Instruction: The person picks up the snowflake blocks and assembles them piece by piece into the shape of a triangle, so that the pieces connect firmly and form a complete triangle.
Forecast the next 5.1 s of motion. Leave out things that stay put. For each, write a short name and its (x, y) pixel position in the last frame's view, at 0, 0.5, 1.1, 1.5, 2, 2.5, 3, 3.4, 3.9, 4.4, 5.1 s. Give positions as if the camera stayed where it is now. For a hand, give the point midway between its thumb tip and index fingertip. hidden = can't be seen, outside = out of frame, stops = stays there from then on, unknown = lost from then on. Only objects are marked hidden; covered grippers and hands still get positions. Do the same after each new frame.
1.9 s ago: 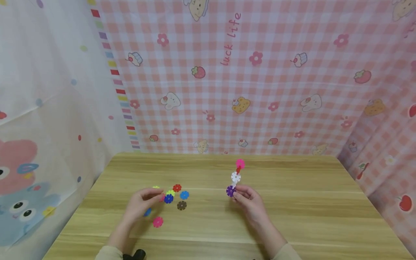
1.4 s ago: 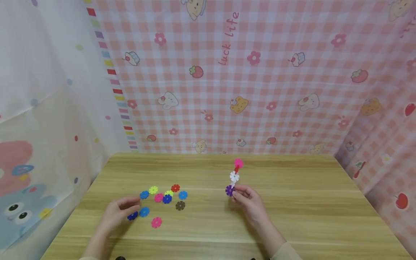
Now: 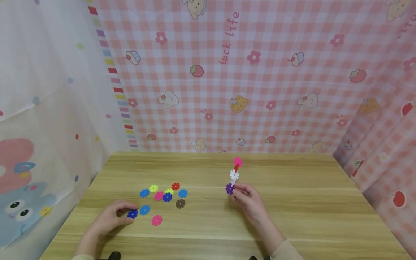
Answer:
pink, red, white and purple snowflake block chain: (234, 176) (234, 176) (234, 176) (232, 177) (230, 179) (228, 181) (228, 183) (228, 184) (229, 180) (234, 180) (236, 180)
dark blue snowflake block: (133, 214) (132, 214) (133, 208) (167, 194) (211, 190) (218, 192) (223, 193) (223, 194) (224, 191) stops
left hand: (139, 210) (138, 210) (139, 204) (168, 190) (210, 185) (216, 186) (219, 187) (219, 188) (220, 186) (202, 181) (151, 193)

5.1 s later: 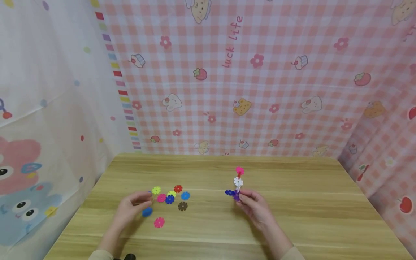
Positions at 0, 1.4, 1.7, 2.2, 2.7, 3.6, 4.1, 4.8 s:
dark blue snowflake block: (229, 193) (229, 192) (229, 192) (228, 191) (226, 193) (225, 197) (225, 199) (226, 200)
light blue snowflake block: (148, 212) (147, 212) (146, 211) (156, 202) (198, 196) (216, 195) (216, 198) (217, 200)
left hand: (154, 195) (152, 208) (150, 207) (159, 198) (199, 193) (217, 192) (217, 195) (218, 196)

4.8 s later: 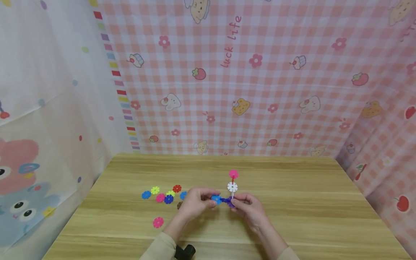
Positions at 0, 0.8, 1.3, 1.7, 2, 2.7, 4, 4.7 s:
pink, red, white and purple snowflake block chain: (233, 188) (234, 187) (233, 186) (233, 185) (233, 186) (233, 183) (237, 181) (241, 178)
dark blue snowflake block: (225, 200) (226, 199) (226, 198) (225, 198) (226, 200) (227, 197) (232, 194) (235, 191)
light blue snowflake block: (216, 200) (217, 198) (216, 197) (217, 198) (218, 200) (220, 197) (225, 194) (227, 191)
left hand: (217, 196) (217, 195) (216, 194) (218, 195) (218, 196) (219, 193) (222, 190) (222, 186)

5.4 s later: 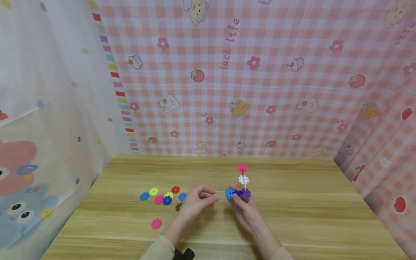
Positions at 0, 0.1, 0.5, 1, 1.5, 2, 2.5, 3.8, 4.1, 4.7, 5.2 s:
pink snowflake block: (157, 224) (157, 224) (157, 224) (157, 224) (157, 224) (156, 225) (156, 221) (217, 196) (218, 195) (219, 194) (220, 192)
left hand: (214, 192) (207, 194) (180, 203) (163, 211) (160, 219) (159, 220) (159, 217) (216, 192) (216, 190) stops

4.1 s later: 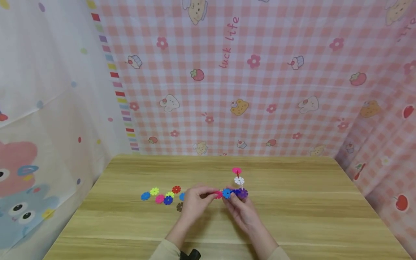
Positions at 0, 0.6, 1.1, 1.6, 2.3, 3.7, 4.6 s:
brown snowflake block: (180, 207) (180, 207) (180, 207) (180, 207) hidden (182, 208) (191, 199)
left hand: (217, 190) (219, 189) (219, 187) (217, 188) (207, 191) (184, 204) (191, 196)

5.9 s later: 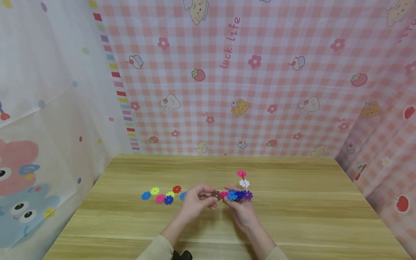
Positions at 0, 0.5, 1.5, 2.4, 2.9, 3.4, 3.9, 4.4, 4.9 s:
light blue snowflake block: (146, 196) (146, 196) (146, 196) (146, 196) (146, 196) (146, 196) (147, 199) (148, 194) (178, 193)
left hand: (215, 193) (216, 192) (196, 194) (151, 187) (149, 189) (150, 192) (151, 196) (152, 193) (180, 190)

